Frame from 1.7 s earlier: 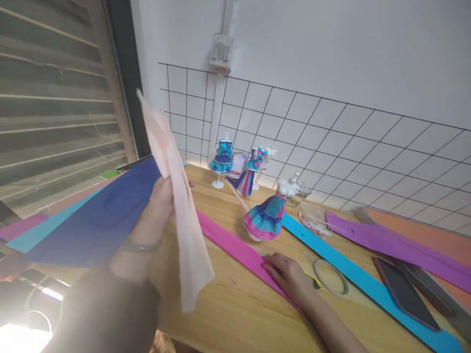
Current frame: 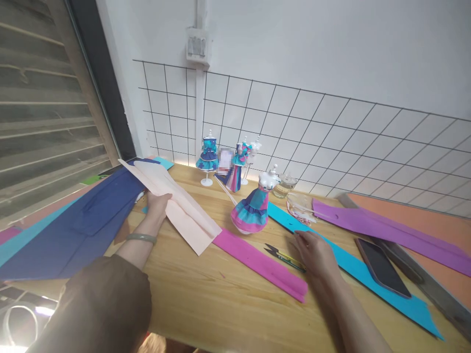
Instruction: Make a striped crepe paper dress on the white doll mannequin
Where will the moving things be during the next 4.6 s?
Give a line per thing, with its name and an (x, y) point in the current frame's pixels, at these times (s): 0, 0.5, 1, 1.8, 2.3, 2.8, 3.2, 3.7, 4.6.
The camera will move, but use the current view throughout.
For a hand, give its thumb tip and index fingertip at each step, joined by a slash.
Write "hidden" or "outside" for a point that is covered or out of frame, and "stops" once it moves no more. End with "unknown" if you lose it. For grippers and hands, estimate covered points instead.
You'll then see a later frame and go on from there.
pale pink crepe paper sheet: (171, 200) (163, 201) (151, 201) stops
magenta crepe paper strip: (245, 254) (245, 254) (237, 244) (256, 251) (254, 248) (263, 250) (266, 235) (263, 242) (262, 241)
right hand: (295, 236)/(292, 235) (256, 258)/(255, 254) (265, 251)/(261, 254) (288, 261)/(290, 265) (290, 260)/(291, 263) (280, 256)/(276, 256) (283, 249)/(284, 253) (276, 263)/(273, 263) (288, 245)/(279, 241)

